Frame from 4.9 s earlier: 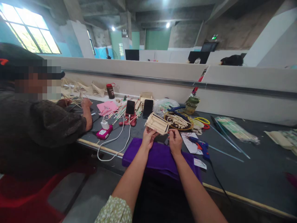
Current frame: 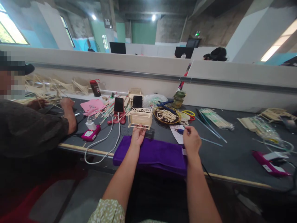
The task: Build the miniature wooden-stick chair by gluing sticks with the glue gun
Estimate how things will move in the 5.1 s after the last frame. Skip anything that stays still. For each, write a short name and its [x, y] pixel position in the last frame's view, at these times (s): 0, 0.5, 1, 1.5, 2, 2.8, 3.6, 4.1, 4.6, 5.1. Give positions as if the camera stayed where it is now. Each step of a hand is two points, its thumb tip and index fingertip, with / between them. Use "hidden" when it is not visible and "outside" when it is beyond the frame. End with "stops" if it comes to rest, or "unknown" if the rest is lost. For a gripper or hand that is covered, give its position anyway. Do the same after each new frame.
blue hot glue gun: [182, 131] [186, 136] [187, 136] [176, 118] [166, 122] [166, 124] stops
left hand: [142, 124]/[138, 124] [142, 124]/[138, 125] [140, 127]/[136, 128] [142, 119]/[140, 118] stops
right hand: [185, 130]/[184, 129] [185, 140]/[187, 144] [184, 140]/[188, 143] [171, 128]/[173, 125] [163, 128]/[163, 125] [161, 130]/[160, 132] [161, 130]/[161, 128] [162, 131]/[161, 129] [161, 131]/[161, 133] [161, 132]/[162, 134]

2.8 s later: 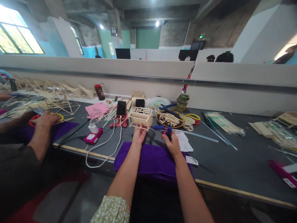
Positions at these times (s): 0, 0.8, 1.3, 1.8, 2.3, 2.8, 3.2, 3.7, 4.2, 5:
blue hot glue gun: [165, 130] [165, 130] [164, 131] [164, 131] [164, 132] [164, 132] [166, 132] [165, 132] [167, 131] [149, 134]

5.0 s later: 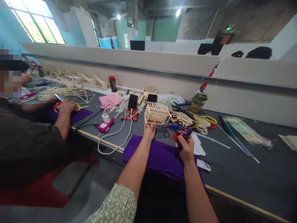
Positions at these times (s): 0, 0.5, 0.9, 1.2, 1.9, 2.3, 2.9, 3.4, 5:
blue hot glue gun: [180, 130] [179, 131] [180, 130] [175, 132] [167, 124] stops
right hand: [178, 135]/[177, 134] [178, 136]/[177, 134] [178, 135]/[177, 134] [173, 137]/[172, 136] [165, 130]/[168, 126] stops

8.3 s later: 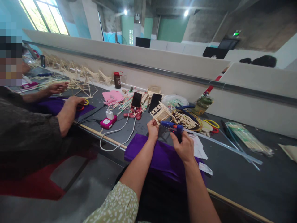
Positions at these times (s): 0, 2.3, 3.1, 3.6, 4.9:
blue hot glue gun: [174, 128] [174, 131] [175, 133] [175, 134] [187, 136]
right hand: [172, 133]/[174, 130] [172, 136]/[174, 133] [172, 138]/[174, 137] [172, 139]/[173, 135] [183, 142]/[182, 139]

